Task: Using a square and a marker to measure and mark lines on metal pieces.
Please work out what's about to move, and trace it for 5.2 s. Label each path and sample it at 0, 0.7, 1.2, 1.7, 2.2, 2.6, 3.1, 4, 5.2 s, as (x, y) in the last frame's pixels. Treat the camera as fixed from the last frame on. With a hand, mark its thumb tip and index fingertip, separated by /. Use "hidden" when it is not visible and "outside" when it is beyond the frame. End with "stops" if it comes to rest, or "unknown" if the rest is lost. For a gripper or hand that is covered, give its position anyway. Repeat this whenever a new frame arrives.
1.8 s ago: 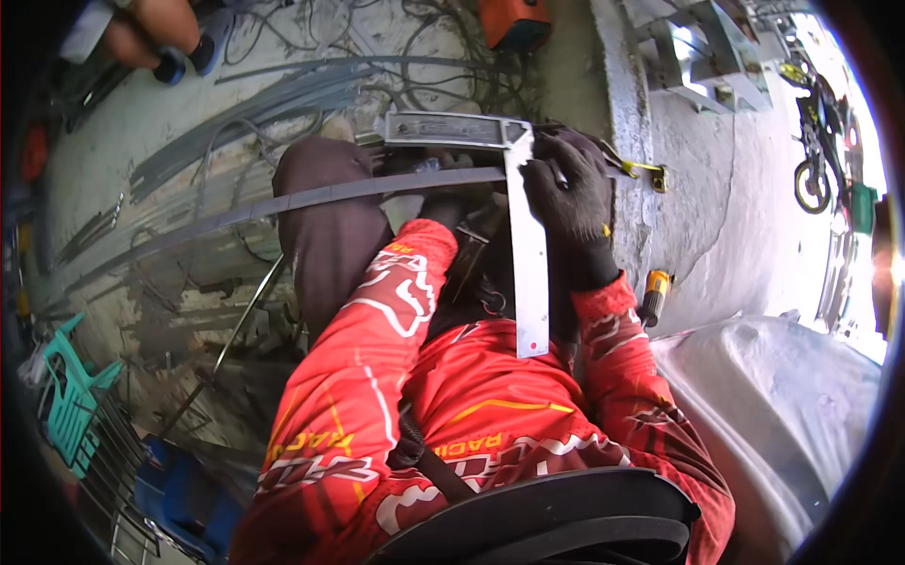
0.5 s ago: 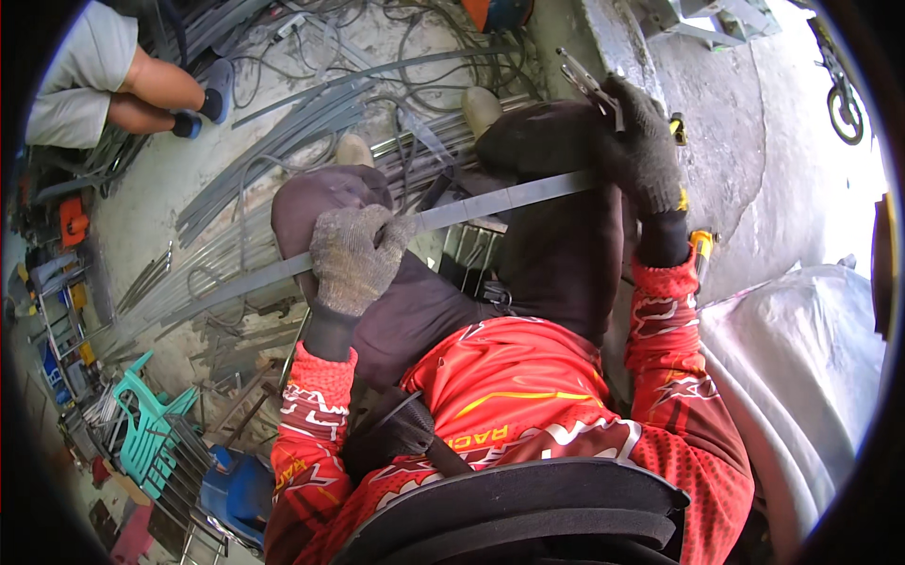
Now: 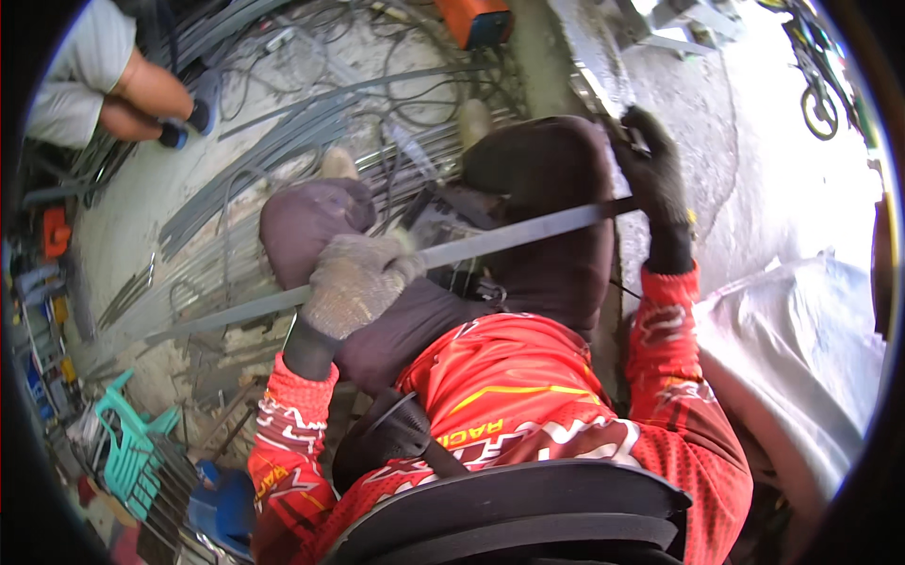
metal try square: hidden (451, 213) (451, 213) (437, 164) (405, 136) (484, 238) (502, 216) (506, 221) (535, 206)
long flat metal strip: (417, 261) (458, 305) (474, 324) (451, 267) (404, 259) (402, 230) (396, 216) (397, 224) (427, 213)
marker pen: (631, 138) (647, 192) (667, 209) (624, 172) (597, 138) (585, 109) hidden hidden (576, 86)
metal locking pliers: (597, 96) (624, 132) (666, 157) (590, 114) (567, 89) (560, 76) (557, 71) (556, 79) (541, 65)
left hand: (407, 253)/(389, 257) (428, 202)/(424, 198) (439, 236)/(435, 231) (404, 175)/(422, 148) (304, 102)/(299, 64) (411, 184)/(406, 143) (443, 181)/(427, 152) (453, 188)/(446, 177) (488, 173)/(473, 161)
right hand: (620, 138)/(624, 115) (620, 187)/(633, 162) (641, 196)/(653, 179) (602, 172)/(619, 140) (582, 143)/(587, 111) (575, 113)/(571, 85) (577, 101)/(571, 78) (581, 108)/(578, 92) (572, 91)/(573, 65)

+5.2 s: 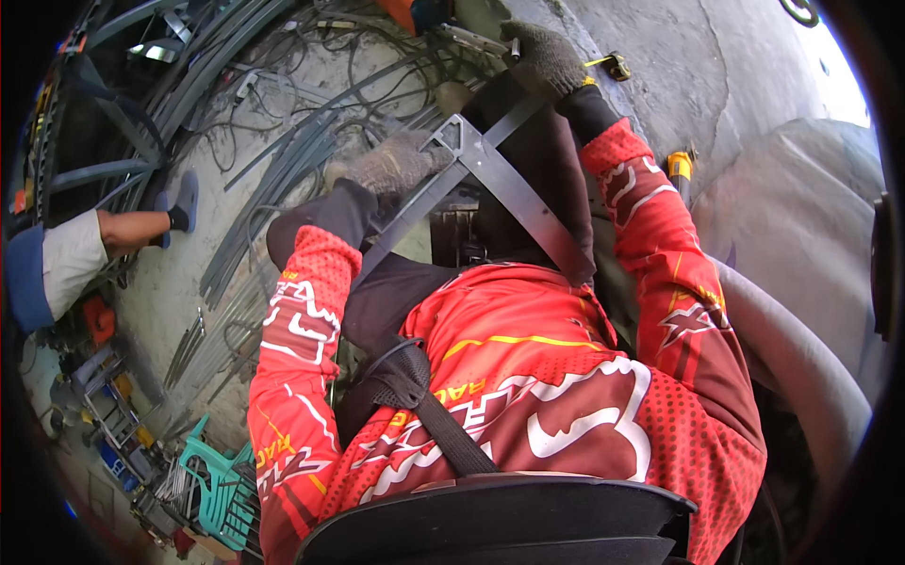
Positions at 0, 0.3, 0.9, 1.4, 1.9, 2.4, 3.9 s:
metal try square: (502, 181) (507, 196) (513, 198) (511, 198) (513, 201) (516, 207) (517, 209)
long flat metal strip: (413, 212) (425, 222) (425, 222) (423, 223) (426, 225) stops
marker pen: (515, 49) (536, 63) (540, 59) (540, 57) (547, 122) (573, 132) (549, 164)
metal locking pliers: (474, 41) (485, 37) (494, 43) (492, 38) (519, 55) stops
left hand: (453, 161)/(441, 152) (455, 172)/(448, 167) (461, 169)/(451, 167) (462, 175)/(450, 174) (466, 175)/(452, 172) (465, 182)/(462, 184) (459, 179)/(455, 181)
right hand: (512, 56)/(505, 29) (529, 68)/(520, 36) (536, 61)/(527, 35) (530, 63)/(526, 34) (546, 116)/(520, 115) (538, 137)/(533, 130) (521, 171)/(526, 155)

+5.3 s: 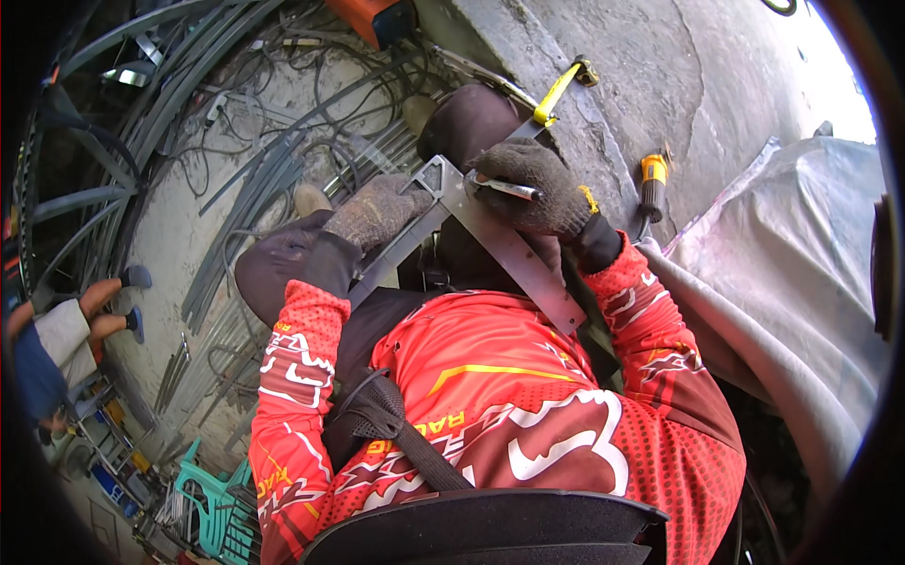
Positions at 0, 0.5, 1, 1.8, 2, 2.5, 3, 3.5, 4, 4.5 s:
marker pen: (506, 186) (545, 169) (526, 70) (523, 79) (524, 79) (526, 82) (531, 91) (522, 88) stops
metal locking pliers: (481, 73) (481, 73) (468, 64) (452, 57) (452, 54) (456, 63) (454, 64) (446, 65) stops
left hand: (428, 198)/(425, 200) (432, 197)/(429, 201) (434, 192)/(430, 197) (445, 191)/(445, 190) (455, 183)/(451, 186) (449, 187)/(451, 190) (458, 192)/(464, 192) (457, 185)/(464, 184) stops
right hand: (487, 193)/(480, 171) (508, 182)/(501, 166) (507, 92)/(507, 80) (495, 93)/(499, 80) (499, 92)/(500, 78) (499, 96)/(500, 84) (501, 104)/(503, 89) (496, 102)/(498, 84) stops

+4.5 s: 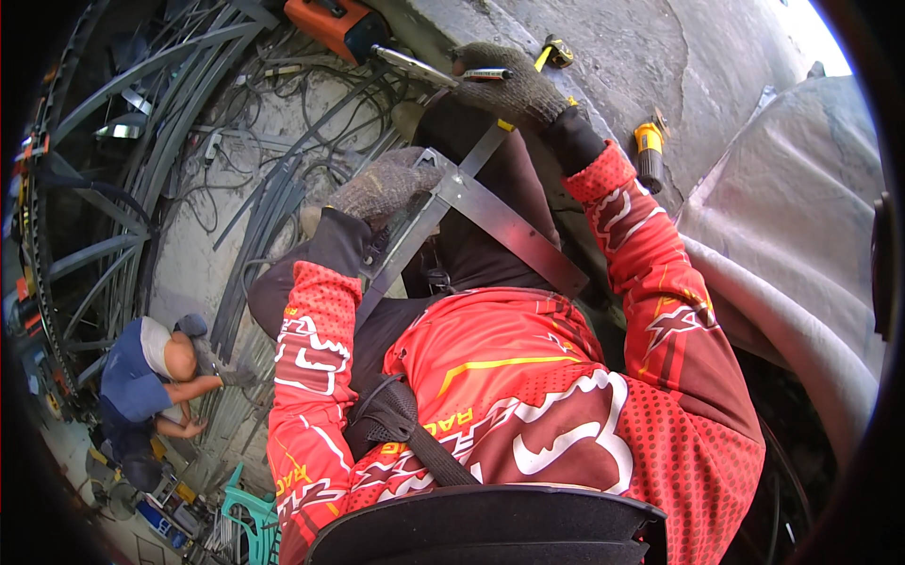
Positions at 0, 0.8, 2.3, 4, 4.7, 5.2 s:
metal try square: (486, 210) (486, 209) (484, 204) (492, 192) (488, 197) (480, 206)
long flat metal strip: (406, 243) (407, 241) (405, 235) (422, 223) (422, 223) (401, 237)
marker pen: (485, 73) (485, 74) (533, 145) (580, 128) (591, 129) (502, 97)
left hand: (443, 172)/(449, 171) (443, 170)/(448, 170) (438, 167)/(429, 168) (455, 159)/(442, 157) (446, 165)/(439, 165) (432, 169)/(430, 167)
right hand: (460, 93)/(460, 73) (459, 93)/(459, 71) (501, 151)/(497, 113) (543, 116)/(534, 98) (550, 109)/(542, 91) (476, 101)/(475, 79)

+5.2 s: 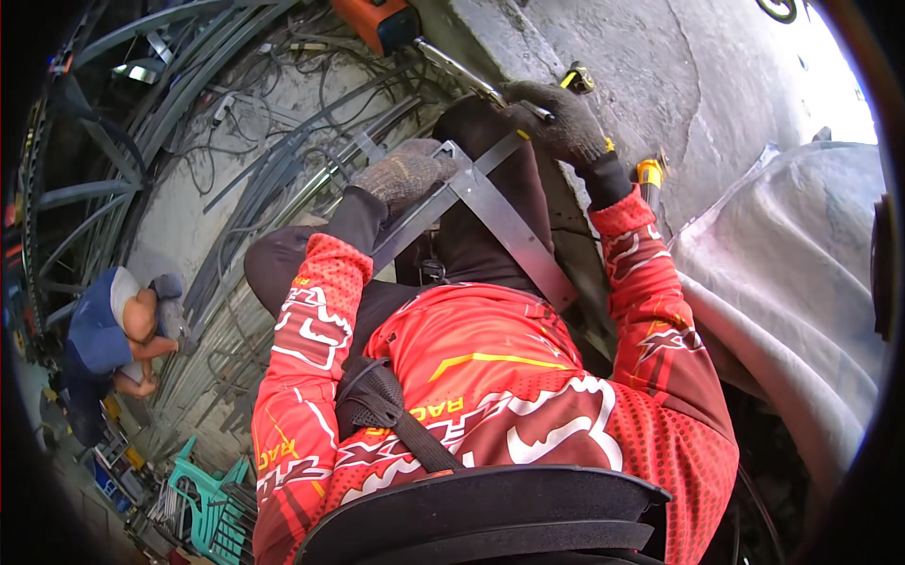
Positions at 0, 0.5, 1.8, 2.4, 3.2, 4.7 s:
metal try square: (492, 209) (493, 220) (514, 208) (526, 199) (528, 195) (511, 211)
long flat metal strip: (413, 226) (422, 229) (443, 212) (329, 304) (331, 308) (436, 223)
marker pen: (534, 110) (547, 120) (548, 123) (542, 110) hidden (526, 117)
metal locking pliers: (460, 73) (476, 81) (467, 79) (478, 78) (477, 75) (468, 80)
left hand: (453, 166)/(449, 164) (465, 175)/(457, 175) (481, 160)/(470, 162) (494, 164)/(484, 160) (504, 167)/(488, 162) (482, 172)/(463, 172)
right hand: (511, 109)/(512, 89) (521, 118)/(519, 108) (515, 116)/(509, 101) (513, 109)/(511, 97) (514, 105)/(516, 103) (504, 118)/(505, 103)

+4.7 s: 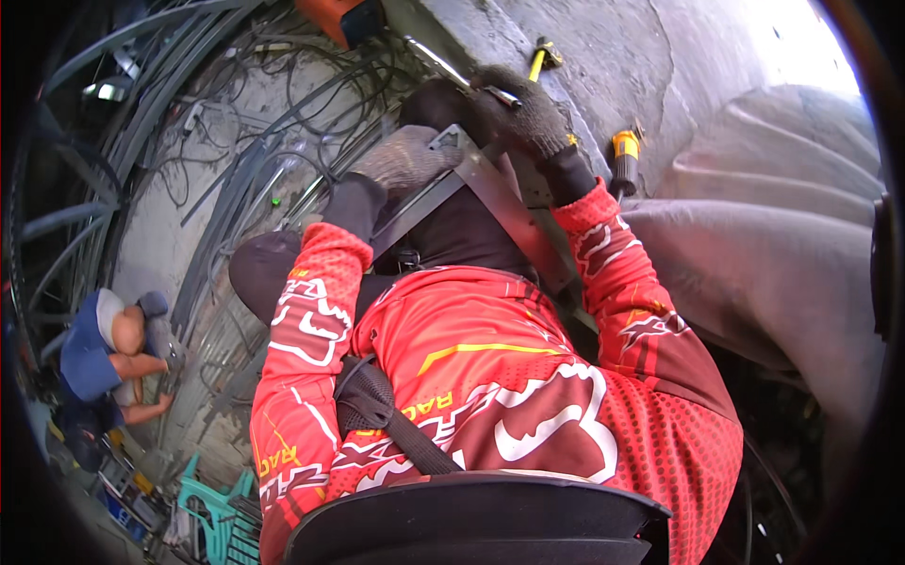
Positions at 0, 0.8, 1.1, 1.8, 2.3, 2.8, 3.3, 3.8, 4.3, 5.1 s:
marker pen: (499, 95) (491, 98) (493, 99) (492, 100) (491, 101) (490, 102) (491, 102) (490, 103) (491, 101) (525, 174)
right hand: (478, 97)/(477, 82) (472, 101)/(471, 85) (472, 101)/(472, 86) (472, 101)/(473, 81) (472, 101)/(472, 81) (471, 103)/(472, 85) (472, 102)/(473, 81) (470, 103)/(472, 81) (475, 103)/(474, 82) (509, 179)/(508, 151)

